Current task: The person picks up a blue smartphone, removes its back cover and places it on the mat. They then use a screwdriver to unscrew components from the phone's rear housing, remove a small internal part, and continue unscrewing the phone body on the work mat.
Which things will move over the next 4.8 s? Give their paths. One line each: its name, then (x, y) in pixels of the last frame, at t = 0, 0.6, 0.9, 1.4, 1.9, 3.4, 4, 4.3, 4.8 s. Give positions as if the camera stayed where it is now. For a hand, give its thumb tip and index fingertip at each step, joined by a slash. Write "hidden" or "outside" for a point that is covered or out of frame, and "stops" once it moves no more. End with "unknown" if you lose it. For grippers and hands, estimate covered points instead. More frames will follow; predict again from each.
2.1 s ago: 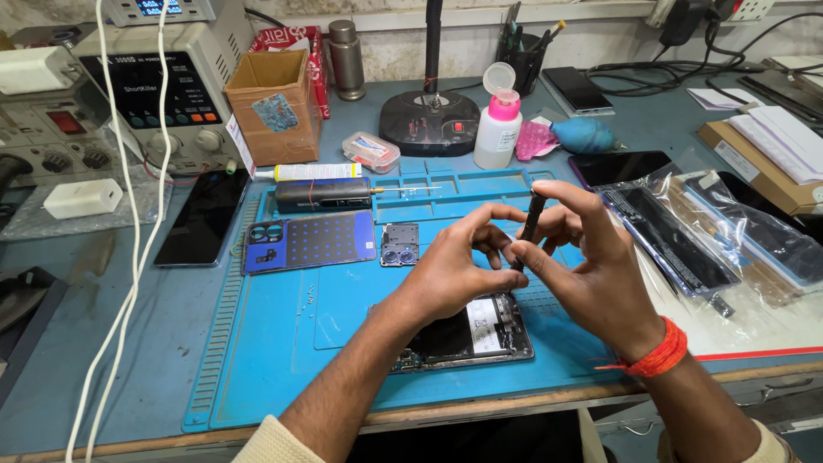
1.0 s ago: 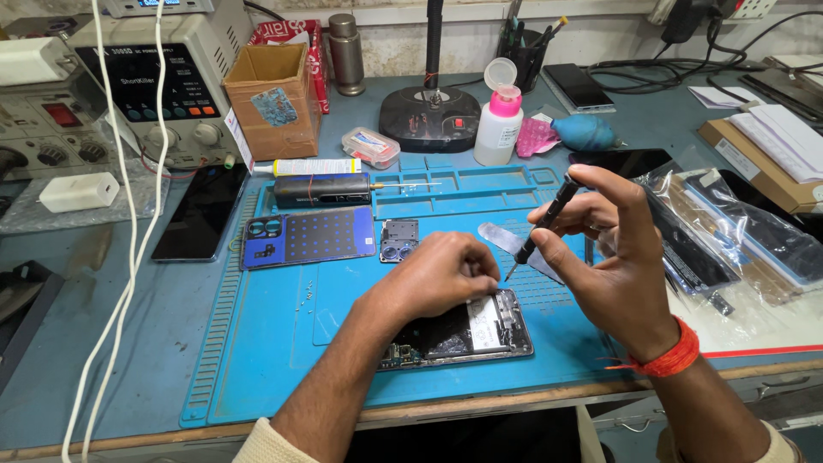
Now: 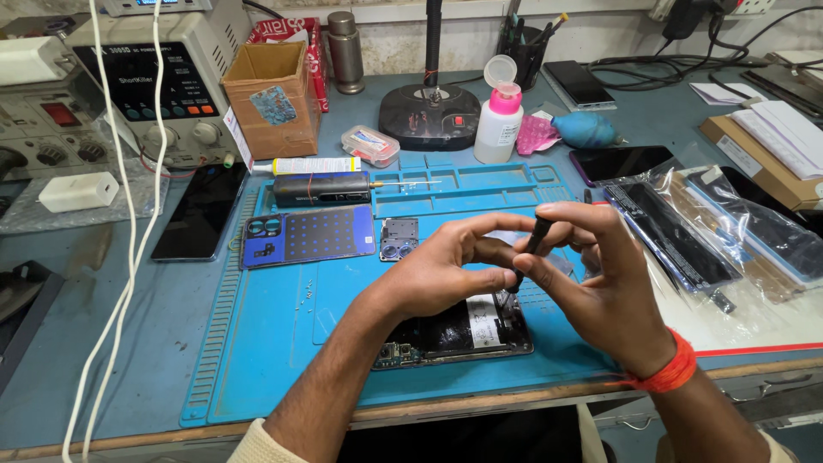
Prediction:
left hand: (511, 282)/(536, 232) (525, 293)/(535, 221) (522, 300)/(538, 208) (520, 300)/(537, 222) (521, 300)/(528, 221) (500, 306)/(498, 296) (446, 250)/(453, 241) (449, 239)/(460, 235) (519, 291)/(537, 218)
right hand: (520, 268)/(543, 211) (526, 266)/(541, 201) (522, 267)/(539, 203) (519, 270)/(535, 201) (508, 271)/(532, 194) (537, 275)/(568, 202) (537, 278)/(553, 211) (530, 271)/(549, 207) (525, 262)/(546, 205)

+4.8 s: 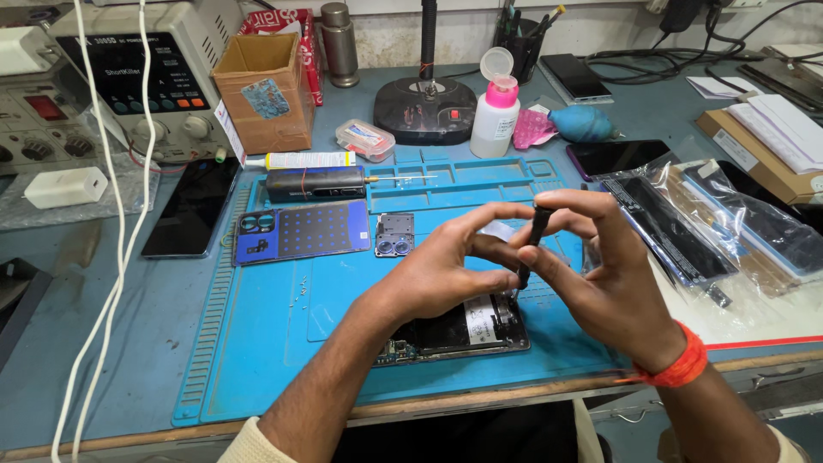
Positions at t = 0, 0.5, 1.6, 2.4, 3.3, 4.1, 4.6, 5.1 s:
black precision screwdriver: (530, 252) (527, 251) (530, 244) (539, 242) (555, 268) (544, 273) stops
left hand: (516, 287)/(534, 213) (531, 302)/(543, 209) (532, 302)/(540, 219) (510, 317)/(508, 305) (509, 318)/(505, 308) (453, 253)/(444, 250) (445, 241)/(442, 235) (457, 261)/(441, 206)
right hand: (522, 258)/(544, 199) (528, 258)/(540, 193) (522, 265)/(547, 190) (539, 262)/(571, 184) (551, 288)/(586, 212) (540, 293)/(569, 223) (535, 286)/(564, 223) (531, 286)/(553, 222)

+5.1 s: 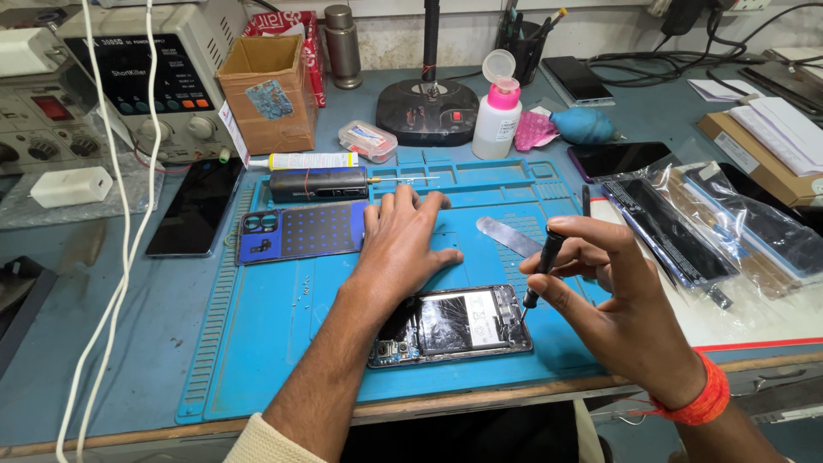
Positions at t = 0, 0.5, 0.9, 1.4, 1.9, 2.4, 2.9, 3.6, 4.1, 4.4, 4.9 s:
black precision screwdriver: (541, 274) (544, 271) (548, 271) (540, 266) (548, 265) (551, 264) (549, 268) (542, 267) (551, 263) (570, 271) (546, 292)
left hand: (459, 261)/(443, 207) (441, 259)/(442, 201) (447, 214)/(450, 187) (512, 284)/(523, 267) (517, 324)/(522, 300) (547, 316)/(552, 228) (540, 321)/(557, 217) (544, 326)/(559, 249) (516, 332)/(516, 312) (507, 295)/(502, 287) (486, 264)/(483, 258)
right hand: (533, 287)/(554, 223) (537, 286)/(562, 221) (546, 287)/(567, 217) (544, 292)/(562, 221) (528, 283)/(558, 205) (540, 272)/(567, 206) (549, 281)/(569, 209) (538, 284)/(556, 208) (554, 278)/(576, 200) (561, 282)/(603, 207) (539, 308)/(569, 238)

